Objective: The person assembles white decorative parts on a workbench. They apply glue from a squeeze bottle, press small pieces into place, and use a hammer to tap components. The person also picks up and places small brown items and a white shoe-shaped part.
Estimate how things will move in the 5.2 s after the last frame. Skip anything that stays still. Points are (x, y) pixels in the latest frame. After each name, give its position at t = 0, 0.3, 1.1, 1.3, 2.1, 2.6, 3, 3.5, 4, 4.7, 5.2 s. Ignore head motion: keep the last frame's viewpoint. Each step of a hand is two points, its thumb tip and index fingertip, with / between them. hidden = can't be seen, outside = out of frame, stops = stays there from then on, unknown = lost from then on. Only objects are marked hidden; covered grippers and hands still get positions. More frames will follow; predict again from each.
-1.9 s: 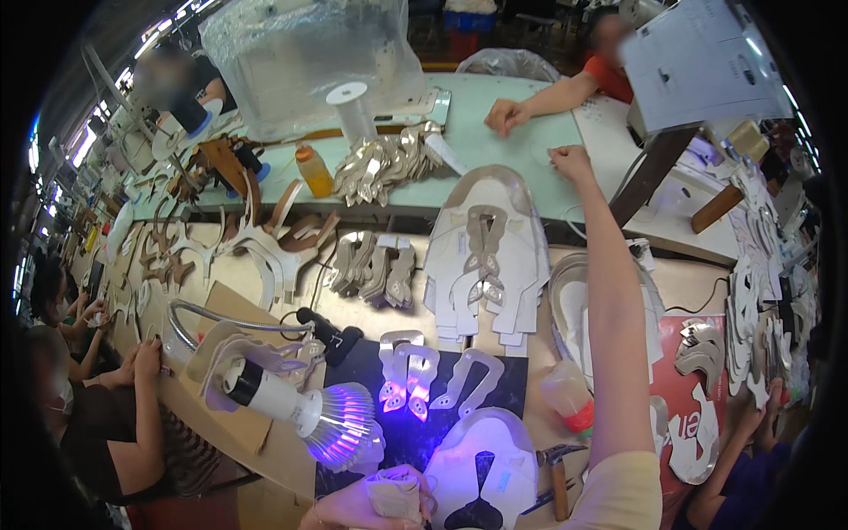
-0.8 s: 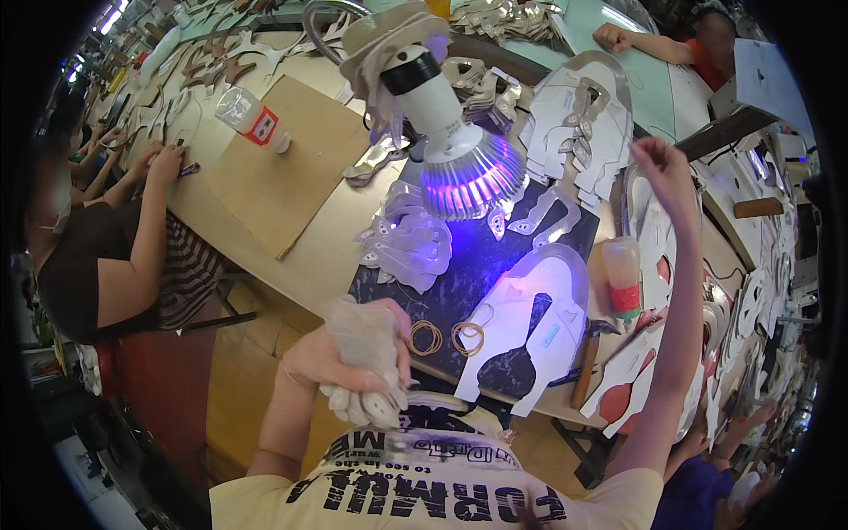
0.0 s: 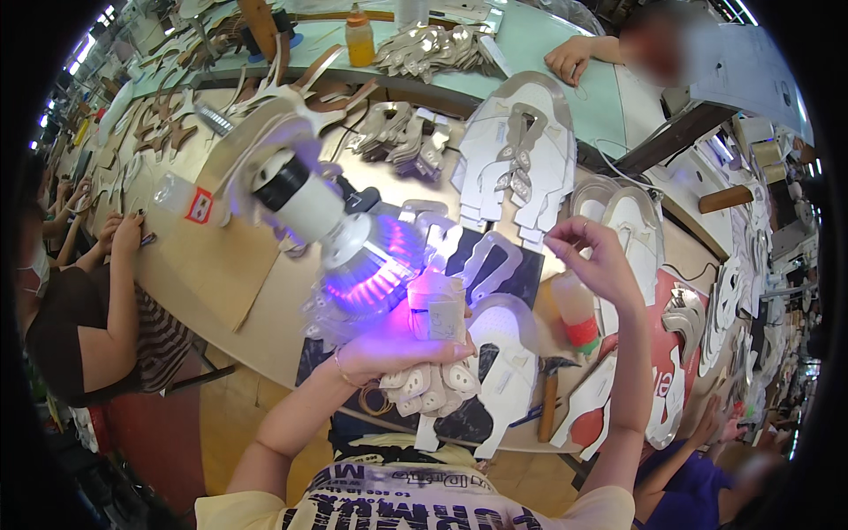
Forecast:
bundle of beige shoe trim pieces: (435, 342) (440, 303) (428, 312) (415, 332) (276, 422) (303, 418) (278, 365) (282, 358) (316, 416) (325, 429) (341, 426)
thick bunch of yellow rubber bands: (375, 399) (375, 399) (375, 399) (375, 399) (376, 398) (532, 180) (590, 84) (594, 93) stops
left hand: (460, 354)/(462, 310) (468, 314)/(467, 275) (456, 321)/(455, 289) (440, 345)/(448, 312) (268, 450)/(300, 400) (283, 429)/(323, 391) (280, 388)/(309, 350) (293, 377)/(319, 340) (308, 424)/(333, 380) (327, 443)/(354, 399) (343, 442)/(371, 398)
right hand: (550, 243)/(551, 238) (553, 236)/(553, 233) (535, 231)/(534, 229) (536, 240)/(536, 234) (376, 396)/(381, 382) (485, 283)/(489, 282) (596, 82)/(598, 89) (612, 97)/(614, 100) (583, 146)/(582, 142) (429, 378)/(448, 368) (435, 382)/(442, 379)

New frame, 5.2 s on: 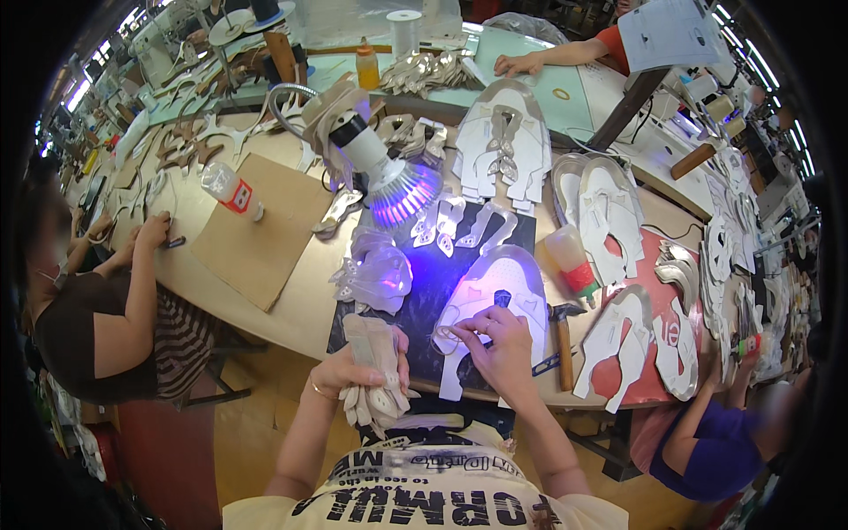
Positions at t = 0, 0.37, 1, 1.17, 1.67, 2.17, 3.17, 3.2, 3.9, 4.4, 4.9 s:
bundle of beige shoe trim pieces: (375, 371) (390, 364) (391, 353) (396, 347) (427, 344) (492, 357) (449, 336) (448, 333) (407, 316) (439, 328) (455, 321)
single yellow rubber band: hidden (467, 307) (462, 305) (450, 302) (481, 304) hidden hidden hidden (446, 307) (458, 309) (441, 302)
left hand: (378, 383)/(402, 346) (400, 379)/(420, 342) (405, 363)/(427, 330) (412, 357)/(432, 328) (457, 365)/(473, 328) (469, 381)/(492, 342) (476, 361)/(479, 307) (474, 363)/(480, 314) (424, 311)/(408, 276) (465, 350)/(462, 305) (469, 338)/(456, 257)
right hand: (457, 329)/(463, 327) (468, 311)/(477, 302) (458, 305)/(457, 287) (480, 293)/(468, 283) (464, 363)/(448, 283) (444, 315)/(431, 300) (496, 271)/(492, 236) (492, 288)/(485, 240) (489, 321)/(495, 336) (466, 292)/(457, 256) (462, 375)/(490, 315)

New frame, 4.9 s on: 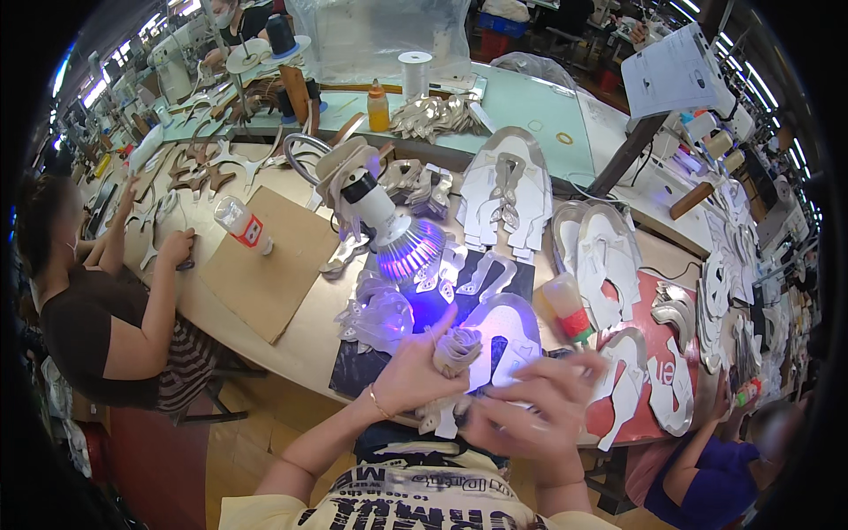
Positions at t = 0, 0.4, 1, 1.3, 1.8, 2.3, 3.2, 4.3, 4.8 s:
bundle of beige shoe trim pieces: (453, 364) (499, 340) (581, 196) (553, 120) (507, 127) (503, 119) stops
single yellow rubber band: (440, 347) (469, 338) hidden hidden hidden hidden hidden hidden hidden
left hand: (465, 381)/(456, 305) (497, 386)/(463, 277) (452, 351)/(450, 325) (427, 351)/(423, 326) (421, 333)/(424, 319) (421, 343)/(425, 328) (425, 375)/(423, 369) (392, 337)/(405, 355) (465, 374)/(451, 350)
right hand: (456, 418)/(484, 367) (483, 353)/(494, 320) (595, 160)/(574, 170) (556, 89)/(555, 103) (504, 103)/(524, 111) (532, 120)/(551, 115) (446, 369)/(456, 360) (438, 379)/(440, 347) (451, 353)/(420, 349)

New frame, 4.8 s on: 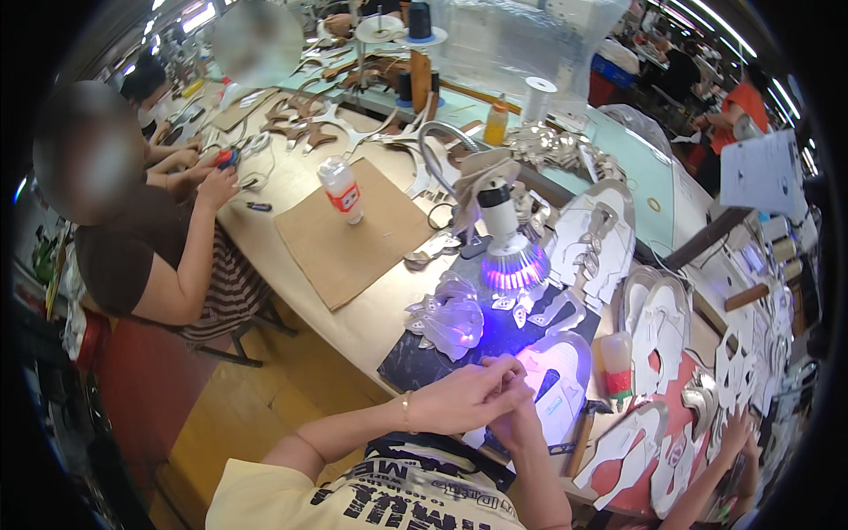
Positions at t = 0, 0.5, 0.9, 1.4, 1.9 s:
left hand: (523, 397)/(512, 372) (542, 424)/(548, 373) (499, 414)/(513, 407) (440, 365)/(446, 355) (460, 347)/(462, 336)
right hand: (513, 374)/(480, 361) (517, 363)/(495, 359) (602, 329)/(576, 343) (659, 198)/(654, 210) (646, 204)/(662, 198)

